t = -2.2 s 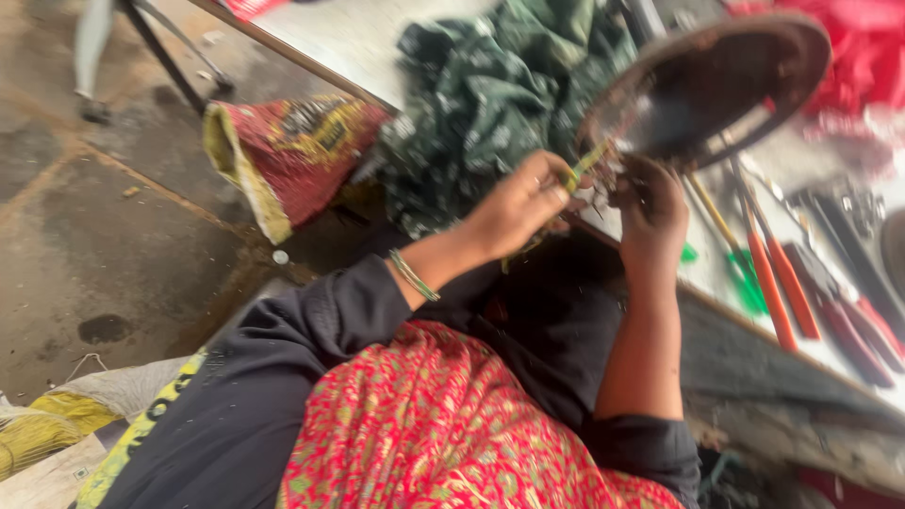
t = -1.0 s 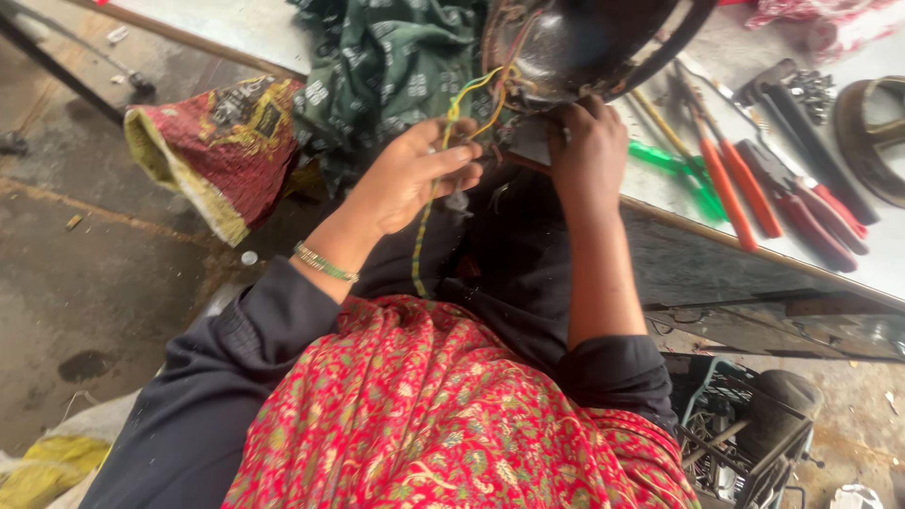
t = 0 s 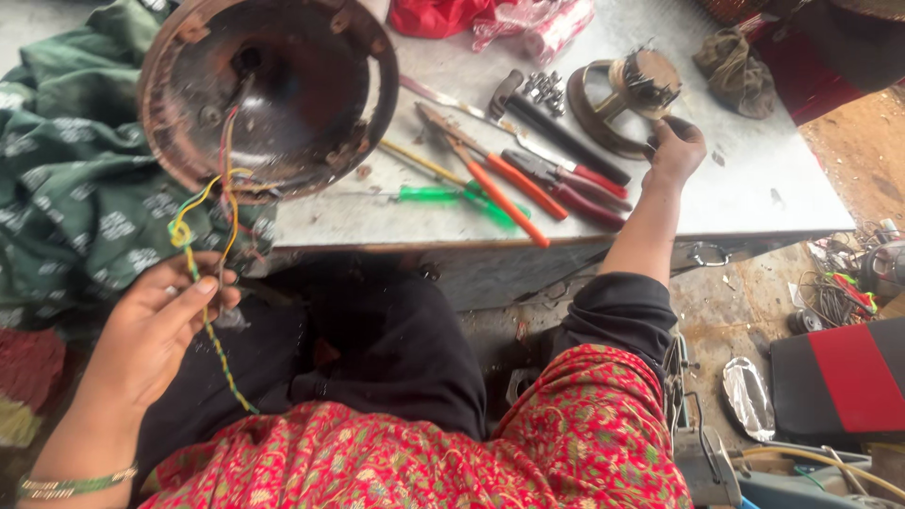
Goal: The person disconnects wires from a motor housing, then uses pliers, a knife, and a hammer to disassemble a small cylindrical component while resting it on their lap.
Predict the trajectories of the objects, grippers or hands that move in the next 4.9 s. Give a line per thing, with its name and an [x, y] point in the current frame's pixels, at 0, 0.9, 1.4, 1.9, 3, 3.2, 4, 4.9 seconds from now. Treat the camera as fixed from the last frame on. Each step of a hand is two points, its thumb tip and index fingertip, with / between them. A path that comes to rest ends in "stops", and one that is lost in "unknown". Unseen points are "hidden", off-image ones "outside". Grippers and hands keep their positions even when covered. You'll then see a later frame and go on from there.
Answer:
small dark grey cylindrical capacitor: [226, 314] [247, 306] [271, 291] [295, 275] [290, 332] [291, 346] [297, 334] [277, 333]
left hand: [203, 286]/[217, 265] [234, 282]/[253, 266] [292, 344]/[281, 303] [272, 316]/[258, 264] [243, 321]/[257, 295] [254, 332]/[272, 303] [245, 325]/[267, 303] [288, 360]/[274, 313]
right hand: [657, 119]/[666, 117] [471, 202]/[462, 198] [264, 286]/[265, 233] [343, 284]/[339, 257] [297, 341]/[285, 325] [307, 342]/[280, 352] [303, 387]/[311, 313] [309, 336]/[317, 314]

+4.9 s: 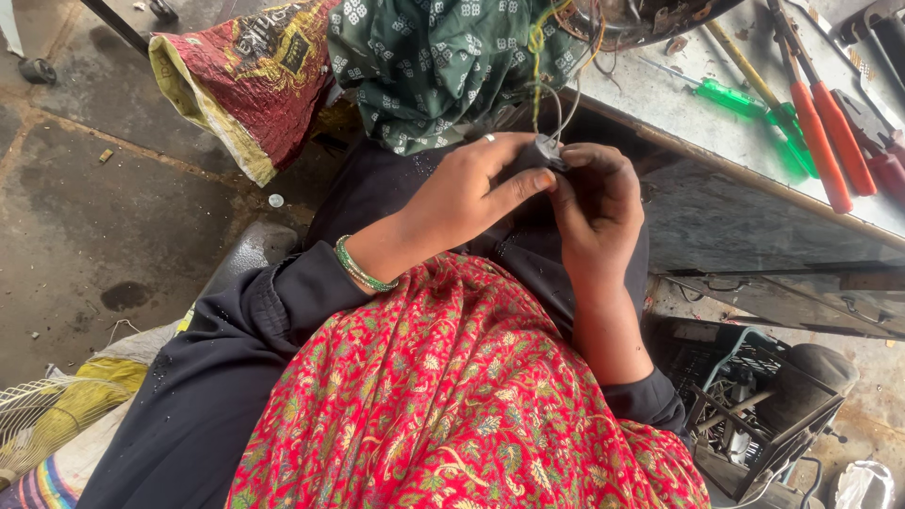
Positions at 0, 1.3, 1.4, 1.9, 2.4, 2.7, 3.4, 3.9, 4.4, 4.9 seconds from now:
small dark grey cylindrical capacitor: [537, 157] [547, 186] [546, 186] [541, 180] [538, 186] [565, 164] [543, 153] [549, 157] [576, 136] [567, 106]
combination pliers with maroon handles: [877, 146] [877, 146] [877, 146] [877, 146] [877, 146] [877, 146] [877, 146] [877, 146] [877, 146] [839, 171]
left hand: [551, 182]/[548, 136] [554, 209]/[561, 205] [555, 209]/[560, 212] [555, 208]/[551, 169] [539, 204]/[536, 168] [545, 201]/[546, 146] [533, 175]/[540, 140] [532, 175]/[544, 140] [583, 162]/[594, 113] [578, 134]/[583, 82]
right hand: [552, 177]/[578, 158] [579, 172]/[571, 156] [576, 180]/[570, 157] [569, 203]/[572, 192] [575, 175]/[565, 159] [614, 155]/[607, 149] [602, 185]/[626, 198] [546, 190]/[570, 192] [602, 187]/[613, 144] [888, 194]/outside

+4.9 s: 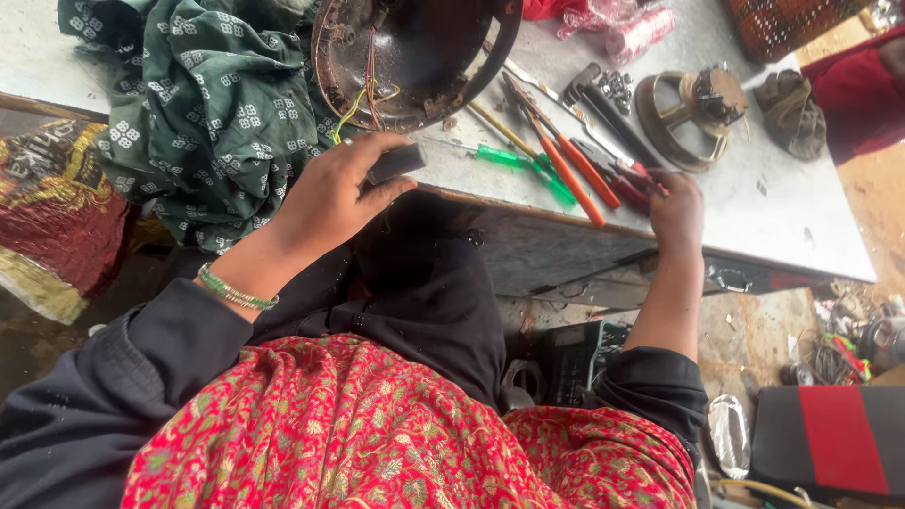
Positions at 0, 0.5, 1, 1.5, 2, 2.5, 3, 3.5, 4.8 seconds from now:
small dark grey cylindrical capacitor: [396, 163] [380, 154] [377, 169] [390, 222] [282, 200] [364, 219] [380, 219] [371, 219] [360, 230]
combination pliers with maroon handles: [622, 177] [622, 178] [637, 263] [461, 297] [402, 323] [448, 264] [497, 277] [550, 225] [409, 280]
left hand: [412, 184]/[404, 142] [395, 176]/[380, 142] [395, 191]/[379, 156] [399, 239]/[399, 209] [311, 213]/[280, 165] [358, 232]/[362, 202] [370, 233]/[369, 212] [350, 226]/[365, 211] [355, 230]/[363, 211]
right hand: [654, 187]/[658, 169] [653, 185]/[656, 176] [619, 243]/[620, 226] [450, 331]/[456, 284] [461, 385]/[417, 320] [447, 336]/[441, 280] [467, 312]/[494, 253] [537, 275]/[546, 228] [430, 315]/[424, 274]

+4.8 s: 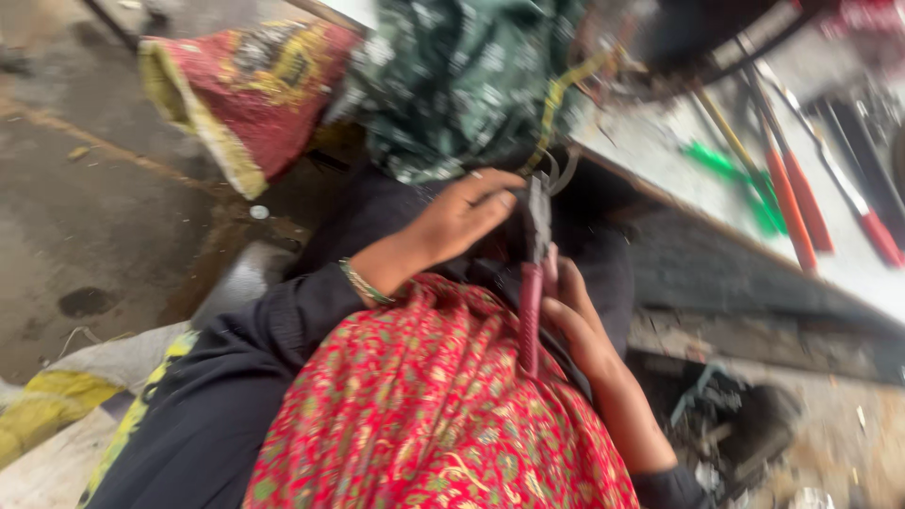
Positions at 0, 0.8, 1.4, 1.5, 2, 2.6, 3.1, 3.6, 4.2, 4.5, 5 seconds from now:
combination pliers with maroon handles: [536, 266] [552, 263] [569, 236] [569, 237] [583, 248] [546, 277] [546, 285] [540, 276] [537, 269] [538, 264] [545, 270]
left hand: [509, 201]/[520, 184] [506, 194]/[519, 231] [531, 209]/[526, 209] [528, 209]/[527, 207] [517, 203]/[540, 202] [517, 198]/[521, 175] [523, 217]/[535, 182] [524, 239]/[531, 207] [525, 236]/[525, 205] stops
right hand: [546, 307]/[545, 262] [554, 324]/[519, 288] [567, 284]/[575, 251] [572, 285]/[575, 253] [612, 288]/[580, 260] [581, 291]/[538, 274] [579, 300]/[536, 286] [565, 292]/[519, 272] [533, 349]/[538, 255] [518, 326]/[525, 257] [610, 332]/[521, 260]

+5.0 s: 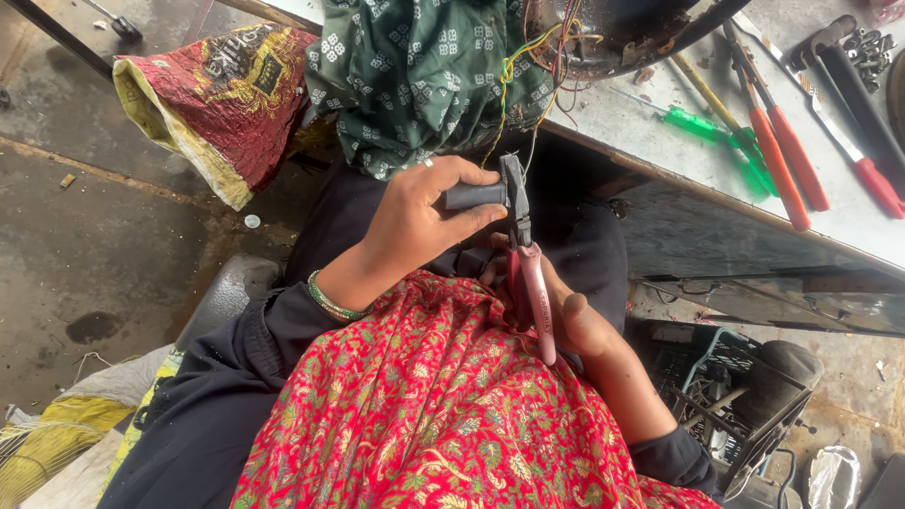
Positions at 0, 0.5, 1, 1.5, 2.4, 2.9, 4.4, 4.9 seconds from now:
small dark grey cylindrical capacitor: [475, 197] [483, 196] [480, 197] [500, 224] [473, 177] [473, 181] [506, 217] [526, 247]
combination pliers with maroon handles: [525, 247] [523, 239] [520, 244] [555, 230] [652, 211] [716, 94] [707, 82] [583, 223]
left hand: [501, 212]/[488, 181] [507, 211]/[488, 180] [502, 210]/[470, 201] [507, 234]/[514, 233] [480, 187]/[499, 183] [459, 155]/[493, 165] [525, 241]/[527, 231] [543, 272]/[568, 245]
right hand: [592, 303]/[504, 240] [510, 300]/[514, 242] [520, 306]/[507, 253] [543, 287]/[526, 243] [630, 245]/[647, 207] [732, 121]/[743, 98] [720, 106]/[735, 96] [617, 252]/[627, 229]

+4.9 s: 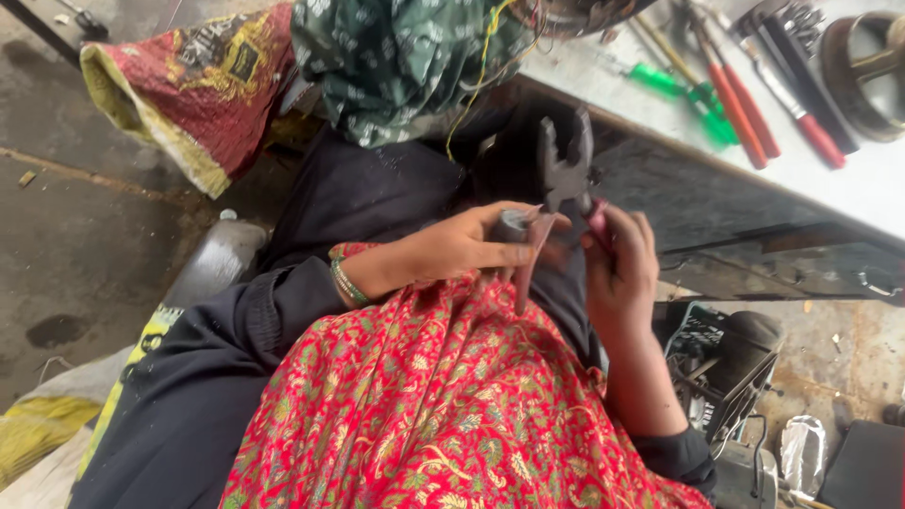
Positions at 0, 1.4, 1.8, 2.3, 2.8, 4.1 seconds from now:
small dark grey cylindrical capacitor: [511, 226] [470, 200] [472, 206] [476, 202] [484, 186] [453, 183]
combination pliers with maroon handles: [566, 202] [502, 276] [499, 278] [482, 290] [501, 275] [803, 81]
left hand: [528, 250]/[552, 223] [504, 223]/[517, 125] [503, 230]/[529, 138] [466, 200]/[497, 116] [485, 199]/[487, 93] [447, 167]/[481, 168]
right hand: [600, 228]/[608, 204] [537, 286]/[535, 256] [535, 291]/[531, 261] [472, 381]/[504, 249] [483, 348]/[515, 243] [775, 133]/[806, 101]

